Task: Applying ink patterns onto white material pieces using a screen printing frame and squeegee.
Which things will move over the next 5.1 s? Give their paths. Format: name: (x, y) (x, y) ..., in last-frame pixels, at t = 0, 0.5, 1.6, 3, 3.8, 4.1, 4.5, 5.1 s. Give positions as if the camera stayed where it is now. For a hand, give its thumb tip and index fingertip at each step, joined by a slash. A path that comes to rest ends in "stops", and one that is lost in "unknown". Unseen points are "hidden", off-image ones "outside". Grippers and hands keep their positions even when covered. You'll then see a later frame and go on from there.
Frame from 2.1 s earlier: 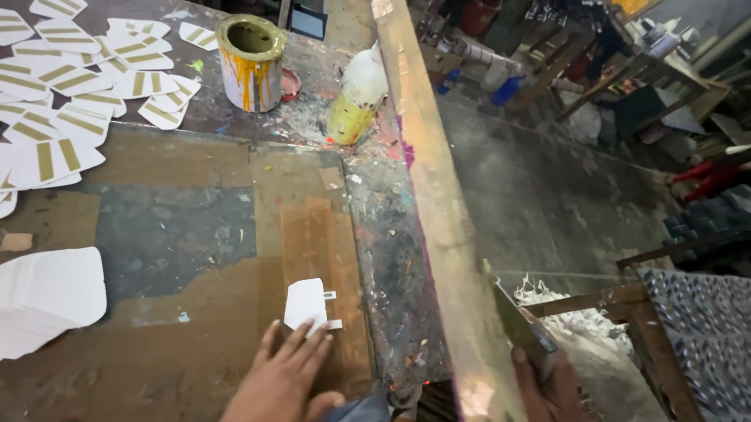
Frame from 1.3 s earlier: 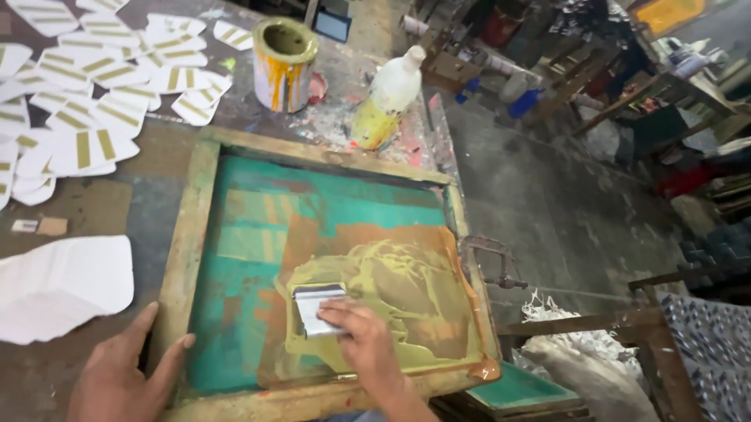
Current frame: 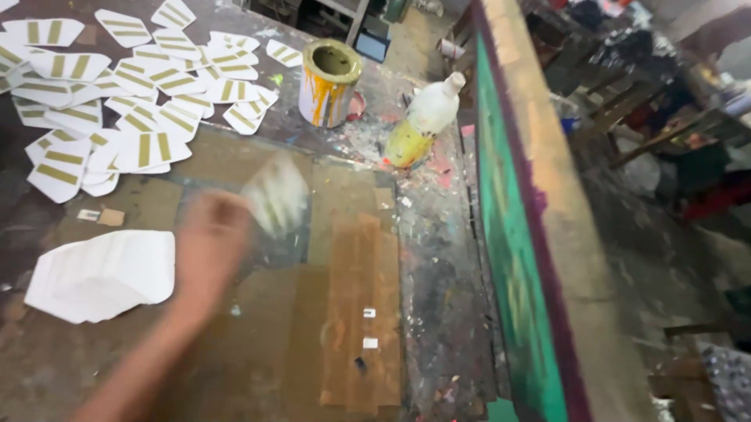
wooden screen printing frame with green mesh: (459, 250) (497, 251) (375, 274) (452, 257) (489, 248) (491, 251) (484, 276) (359, 281)
small metal squeegee: (541, 371) (570, 373) (408, 371) (547, 381) (569, 368) (571, 372) (571, 383) (365, 388)
white material piece: hidden (296, 303) hidden (353, 331) hidden hidden hidden hidden
white material piece: hidden hidden hidden hidden (296, 301) (334, 307) (359, 319) hidden
left hand: (251, 223)/(244, 219) (334, 395)/(310, 332) (240, 306)/(231, 279) (358, 299)/(355, 282) (333, 393)/(315, 330) (368, 383)/(354, 320) outside/(369, 356) (215, 321)/(192, 294)

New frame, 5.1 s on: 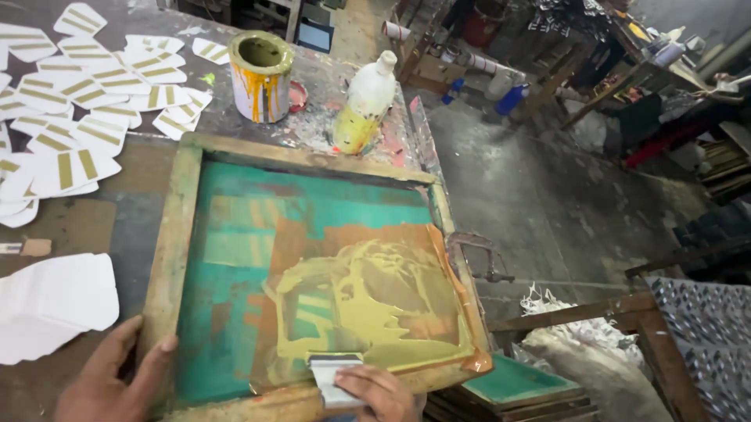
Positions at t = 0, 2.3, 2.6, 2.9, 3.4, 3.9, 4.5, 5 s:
wooden screen printing frame with green mesh: (317, 275) hidden (452, 232) (344, 236) (311, 278) (308, 276) hidden hidden
small metal squeegee: (337, 379) hidden (530, 336) (426, 331) (303, 340) (307, 375) hidden hidden
white material piece: hidden (279, 300) (313, 308) hidden hidden hidden (312, 329) outside
left hand: (166, 345)/(139, 322) (327, 360)/(303, 301) (352, 401)/(335, 332) (212, 342)/(217, 281) (173, 354)/(132, 322) (167, 358)/(128, 325) (308, 294)/(306, 282) (126, 295)/(73, 275)

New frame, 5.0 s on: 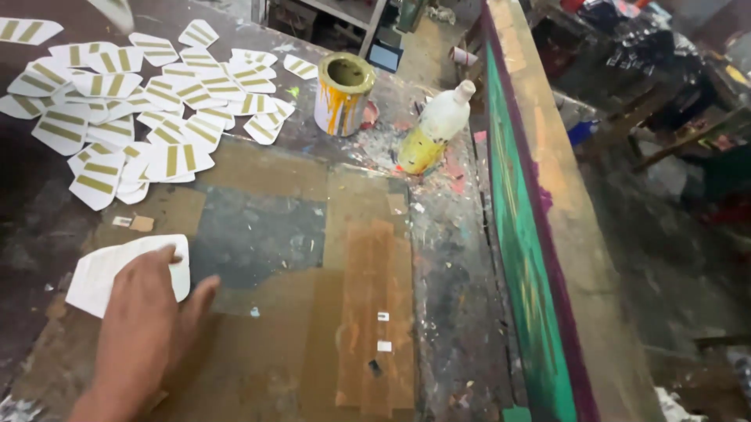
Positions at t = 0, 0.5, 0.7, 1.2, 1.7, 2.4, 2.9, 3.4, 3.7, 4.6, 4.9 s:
wooden screen printing frame with green mesh: hidden (515, 263) (514, 261) (519, 260) (525, 270) (509, 276) (508, 282) (437, 267) (350, 284) (347, 296) (353, 298)
small metal squeegee: hidden (586, 383) (589, 389) (594, 389) (607, 409) (594, 399) (600, 395) (516, 354) (457, 316) (404, 338) (383, 399)
white material piece: hidden (343, 317) (338, 303) (231, 273) (361, 315) (368, 334) (372, 326) hidden hidden hidden hidden
white material piece: hidden hidden hidden (222, 266) (205, 272) stops
left hand: (213, 284)/(174, 258) (378, 395)/(361, 335) (365, 362)/(357, 307) (249, 298)/(245, 283) (387, 396)/(379, 331) (389, 419)/(385, 342) outside/(390, 345) (329, 363)/(319, 283) (180, 285)/(207, 271) (196, 319)/(195, 303) (225, 340)/(197, 307)

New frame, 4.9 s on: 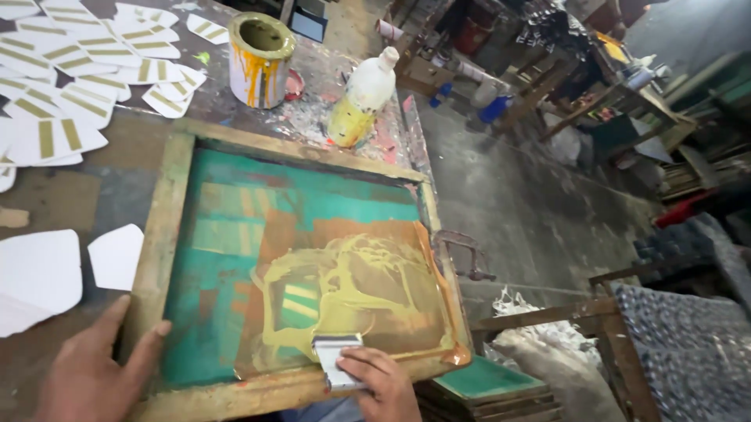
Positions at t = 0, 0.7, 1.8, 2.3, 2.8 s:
small metal squeegee: (340, 360) (295, 365) hidden hidden hidden
white material piece: (115, 258) (115, 258) (115, 258) (284, 278) (320, 291)
left hand: (161, 331)/(119, 301) (148, 342)/(111, 309) (197, 225)/(182, 213) (327, 345)/(303, 287) (294, 340)/(281, 278)
right hand: (359, 384)/(344, 356) (323, 393)/(297, 365) unknown

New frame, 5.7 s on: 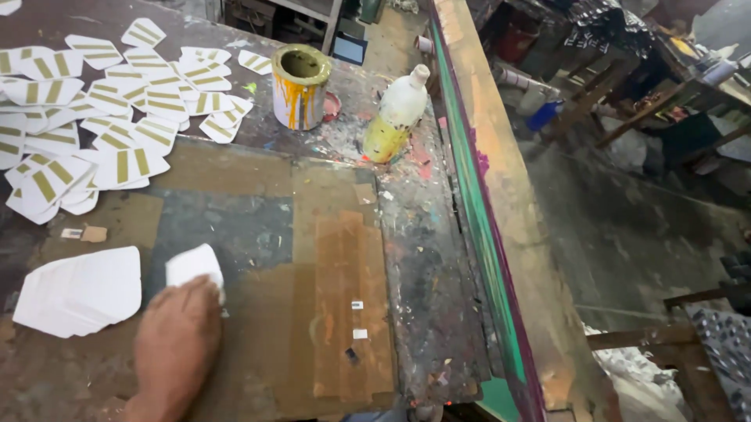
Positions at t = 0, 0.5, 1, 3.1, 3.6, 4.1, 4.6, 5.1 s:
wooden screen printing frame with green mesh: hidden hidden hidden hidden hidden hidden (456, 256) (332, 285)
small metal squeegee: hidden hidden hidden hidden hidden hidden (535, 347) (350, 390)
white material piece: (195, 272) (316, 308) (339, 314) (119, 164) hidden hidden hidden hidden
white material piece: (194, 275) (184, 287) (184, 287) (184, 287) (327, 309) (333, 313) (336, 318) hidden
left hand: (216, 313)/(219, 295) (354, 373)/(339, 309) (329, 390)/(316, 317) (155, 251)/(141, 244) (358, 374)/(340, 312) (368, 384)/(352, 321) (347, 409)/(336, 334) (198, 339)/(167, 313)

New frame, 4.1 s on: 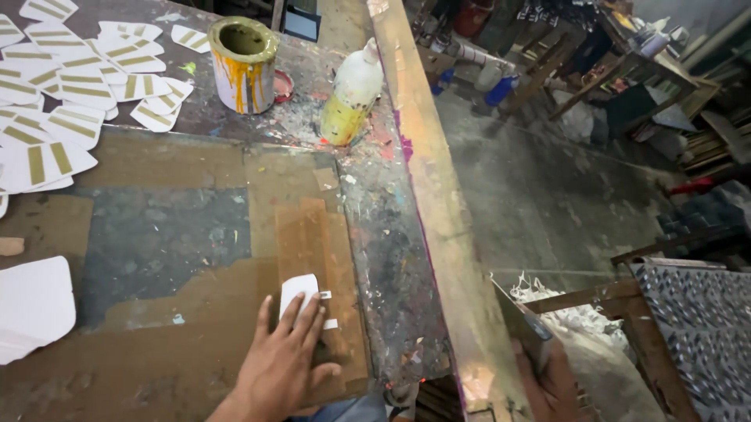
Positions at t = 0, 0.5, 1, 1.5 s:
wooden screen printing frame with green mesh: hidden (421, 230) (297, 272) (288, 268)
small metal squeegee: hidden (501, 311) (324, 375) (288, 360)
left hand: (341, 367)/(320, 306) (320, 395)/(303, 322) (152, 345)/(113, 321) (146, 364)/(102, 329)

